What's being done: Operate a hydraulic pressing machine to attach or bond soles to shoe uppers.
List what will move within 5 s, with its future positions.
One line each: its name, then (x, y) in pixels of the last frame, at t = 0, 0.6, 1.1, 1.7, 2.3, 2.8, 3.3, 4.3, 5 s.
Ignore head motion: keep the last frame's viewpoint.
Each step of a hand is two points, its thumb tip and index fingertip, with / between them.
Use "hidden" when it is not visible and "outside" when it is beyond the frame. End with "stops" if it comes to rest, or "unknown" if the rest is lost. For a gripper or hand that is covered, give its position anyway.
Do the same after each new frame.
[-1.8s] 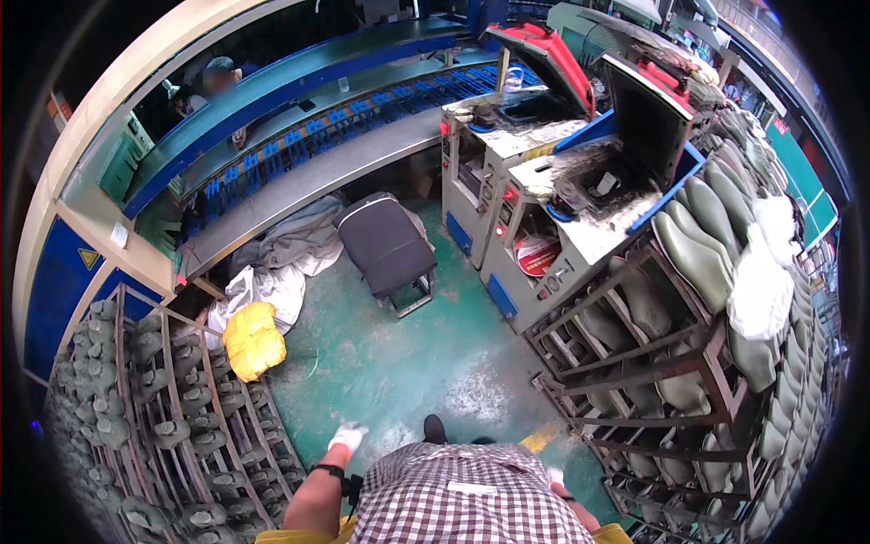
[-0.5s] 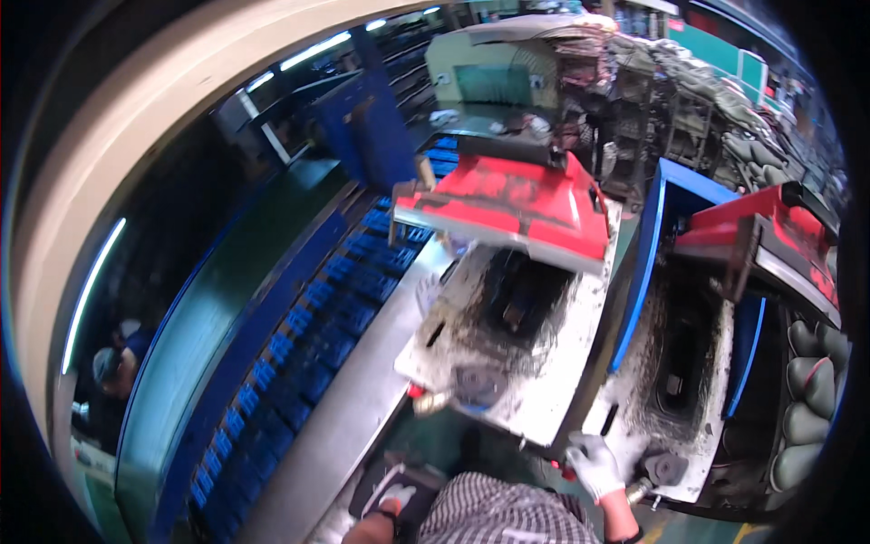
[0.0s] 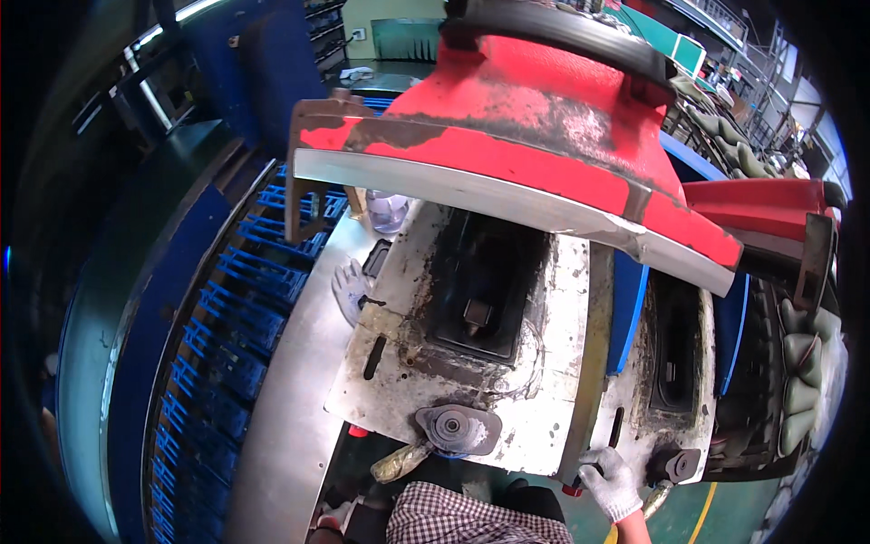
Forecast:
left hand: (357, 502)/(327, 495) (363, 469)/(351, 459) (404, 458)/(402, 440) (432, 430)/(429, 406) (542, 540)/(563, 535) outside/(581, 535) outside (435, 387)/(439, 351) (368, 278)/(366, 261)
right hand: (586, 474)/(586, 464) (576, 473)/(582, 453) (591, 436)/(598, 423) (586, 434)/(596, 425) (593, 434)/(604, 424) (585, 432)/(595, 425) (585, 428)/(596, 419) (612, 422)/(622, 408) (608, 415)/(613, 411)

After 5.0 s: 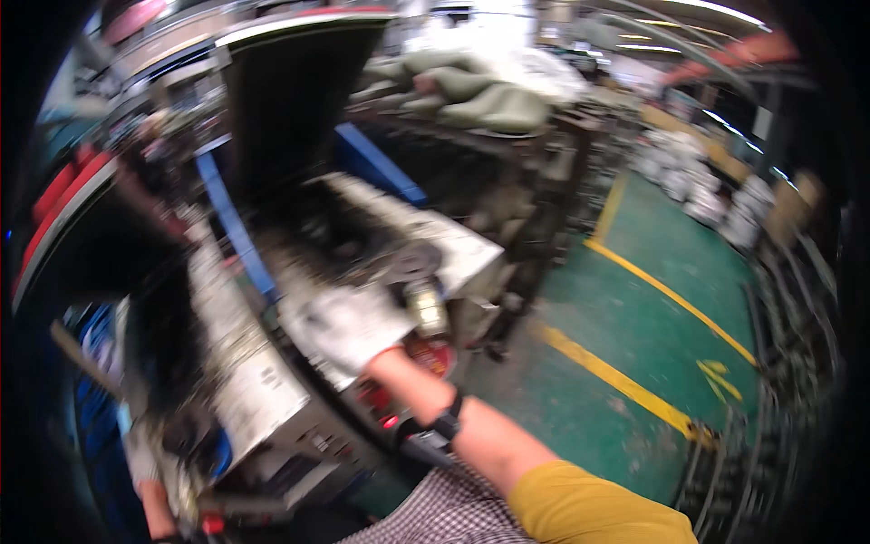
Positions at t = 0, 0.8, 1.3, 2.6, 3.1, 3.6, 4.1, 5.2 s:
left hand: (143, 424)/(139, 416) (138, 421)/(134, 409) (137, 422)/(130, 409) (134, 417)/(132, 413) (135, 415)/(129, 409) (153, 404)/(142, 401) (150, 411)/(139, 416) (145, 408)/(133, 419)

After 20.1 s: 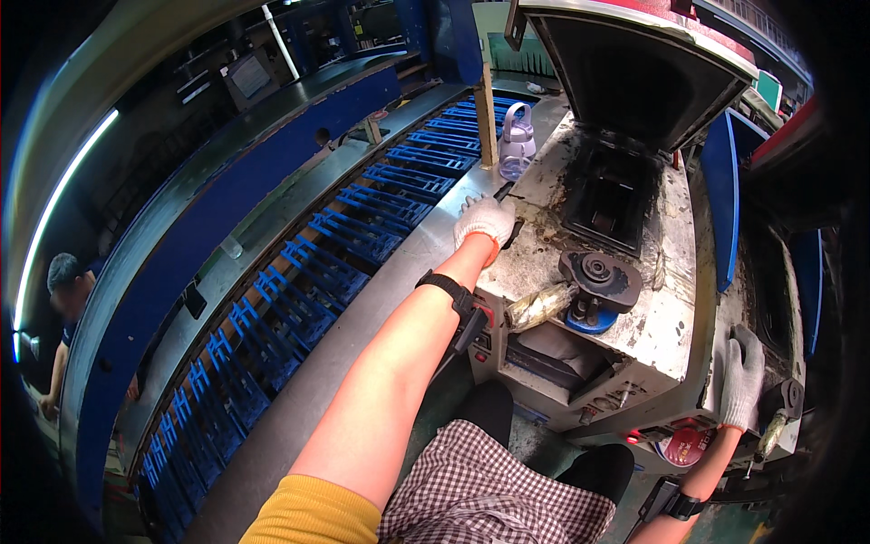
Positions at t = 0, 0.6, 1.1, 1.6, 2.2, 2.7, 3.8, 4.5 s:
left hand: (503, 200)/(488, 200) (504, 200)/(486, 196) (503, 200)/(487, 198) (501, 200)/(487, 199) (485, 203)/(477, 212) (213, 398)/(213, 401) (297, 321)/(275, 316) (241, 372)/(238, 375)

